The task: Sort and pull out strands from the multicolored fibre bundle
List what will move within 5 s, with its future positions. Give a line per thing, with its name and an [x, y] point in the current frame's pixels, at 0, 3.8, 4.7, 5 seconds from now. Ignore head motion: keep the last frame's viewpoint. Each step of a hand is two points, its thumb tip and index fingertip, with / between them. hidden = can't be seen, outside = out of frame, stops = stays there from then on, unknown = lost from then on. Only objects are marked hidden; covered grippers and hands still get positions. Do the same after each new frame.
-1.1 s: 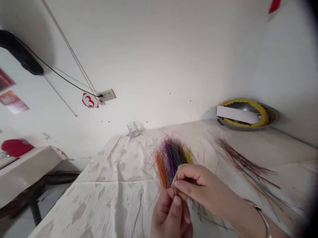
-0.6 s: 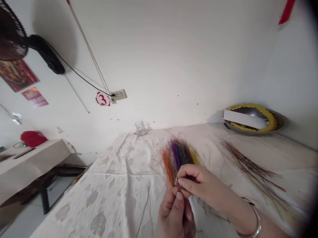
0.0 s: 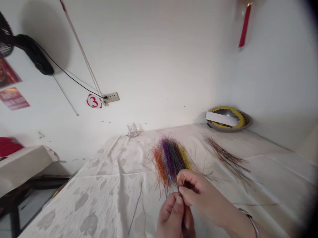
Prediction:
small bunch of multicolored fibre strands: [180, 192] [160, 179] [192, 147] [188, 150]
single blue fibre strand: [136, 208] [146, 166] [185, 144] [184, 142]
left hand: [178, 196]/[186, 216] [155, 183]/[166, 191] [192, 146]/[198, 156] [191, 152]/[193, 154]
right hand: [181, 189]/[182, 192] [148, 163]/[150, 166] [192, 134]/[186, 143] [192, 133]/[187, 141]

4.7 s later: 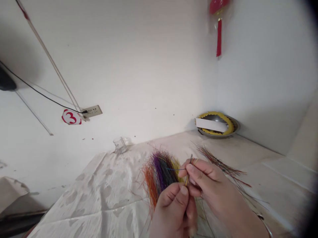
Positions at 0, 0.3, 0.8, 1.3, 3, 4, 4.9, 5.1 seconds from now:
small bunch of multicolored fibre strands: [187, 183] [183, 184] [182, 185] [174, 186] [170, 187] [180, 195] [163, 178] [170, 187]
single blue fibre strand: [178, 169] [176, 164] [179, 160] [166, 185] [169, 189] [179, 195] [164, 184] [171, 187]
left hand: [187, 185]/[196, 196] [186, 188]/[190, 187] [182, 187]/[182, 193] [173, 187]/[172, 194] [170, 188]/[168, 194] [179, 195]/[178, 201] [161, 183]/[164, 190] [167, 191]/[172, 198]
right hand: [184, 164]/[179, 176] [184, 161]/[179, 171] [188, 159]/[184, 168] [175, 178]/[172, 186] [242, 152]/[236, 145] [185, 186]/[176, 196] [176, 198]/[173, 211] [178, 184]/[174, 197]

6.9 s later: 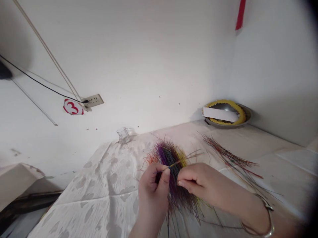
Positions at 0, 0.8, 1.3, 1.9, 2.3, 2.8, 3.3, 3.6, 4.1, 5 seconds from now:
small bunch of multicolored fibre strands: [170, 167] [174, 170] [185, 187] [176, 170] [176, 169] [178, 177] [192, 198] [190, 193] [179, 177] [180, 171]
single blue fibre strand: [172, 171] [175, 172] [185, 186] [177, 171] [176, 171] [178, 179] [192, 198] [190, 194] hidden hidden
left hand: [168, 170]/[170, 176] [171, 173]/[172, 180] [181, 189]/[183, 198] [173, 173]/[174, 178] [172, 173]/[176, 171] [176, 179]/[176, 182] [194, 194]/[198, 206] [191, 190]/[193, 201] [181, 177]/[180, 183] [178, 178]/[184, 172]
right hand: [181, 181]/[193, 193] [181, 181]/[190, 195] [189, 175]/[190, 189] [181, 178]/[193, 195] [180, 178]/[183, 191] [179, 184]/[169, 178] [181, 189]/[170, 187] [184, 184]/[176, 189] [179, 179]/[180, 182] [179, 171]/[180, 179]

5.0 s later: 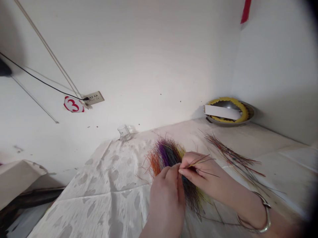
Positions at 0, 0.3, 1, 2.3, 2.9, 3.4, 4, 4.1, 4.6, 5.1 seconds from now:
small bunch of multicolored fibre strands: [182, 169] [182, 167] [182, 171] [182, 171] [180, 171] [180, 168] [180, 170] [180, 170] [178, 171] [173, 168]
single blue fibre strand: hidden hidden [189, 179] [188, 178] [184, 175] [185, 176] [186, 177] [186, 177] [185, 179] [172, 169]
left hand: [180, 175]/[186, 169] [181, 178]/[184, 159] [182, 170]/[177, 180] [180, 171]/[177, 180] [181, 174]/[176, 180] [177, 171]/[179, 173] [182, 172]/[177, 177] [182, 173]/[177, 178] [179, 176]/[176, 181] [174, 171]/[170, 175]

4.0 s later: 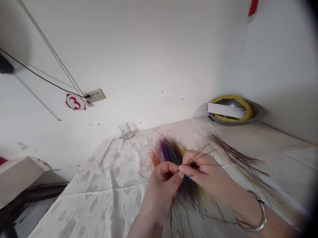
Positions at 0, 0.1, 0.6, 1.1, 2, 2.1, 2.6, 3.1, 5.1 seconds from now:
small bunch of multicolored fibre strands: [182, 168] [182, 168] [181, 169] [175, 166] [176, 167] [178, 167] [180, 169] [181, 168] [188, 180]
single blue fibre strand: [189, 175] [189, 175] [187, 177] [174, 167] [177, 168] [178, 168] [180, 169] hidden [188, 181]
left hand: [184, 170]/[180, 175] [185, 171]/[180, 176] [181, 174]/[178, 179] [176, 169]/[172, 173] [177, 173]/[182, 174] [179, 170]/[181, 175] [183, 174]/[183, 180] [179, 167]/[178, 183] [185, 179]/[180, 184]
right hand: [180, 166]/[186, 172] [180, 165]/[185, 173] [179, 166]/[184, 176] [183, 168]/[180, 173] [182, 172]/[176, 175] [185, 169]/[180, 172] [182, 168]/[178, 172] [183, 166]/[180, 171] [182, 172]/[177, 176]

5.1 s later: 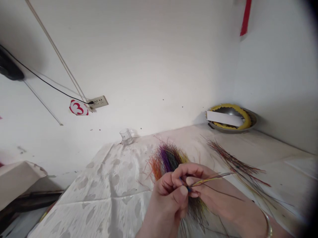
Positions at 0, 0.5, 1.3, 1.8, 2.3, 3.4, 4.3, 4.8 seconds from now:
small bunch of multicolored fibre strands: [189, 188] [191, 192] [187, 186] [176, 172] [182, 176] [180, 173] [177, 180] [180, 189]
single blue fibre strand: [189, 189] [191, 193] [187, 187] [176, 172] [182, 176] hidden [177, 180] [180, 189]
left hand: [186, 187]/[181, 193] [188, 189]/[182, 192] [183, 184]/[178, 191] [176, 177]/[175, 176] [182, 180]/[179, 182] [180, 178]/[179, 175] [173, 179]/[177, 174] [180, 190]/[184, 188]
right hand: [183, 180]/[178, 184] [185, 184]/[184, 184] [193, 180]/[185, 183] [190, 176]/[181, 158] [183, 179]/[177, 168] [179, 184]/[185, 194] [176, 185]/[180, 200] [178, 190]/[184, 210]

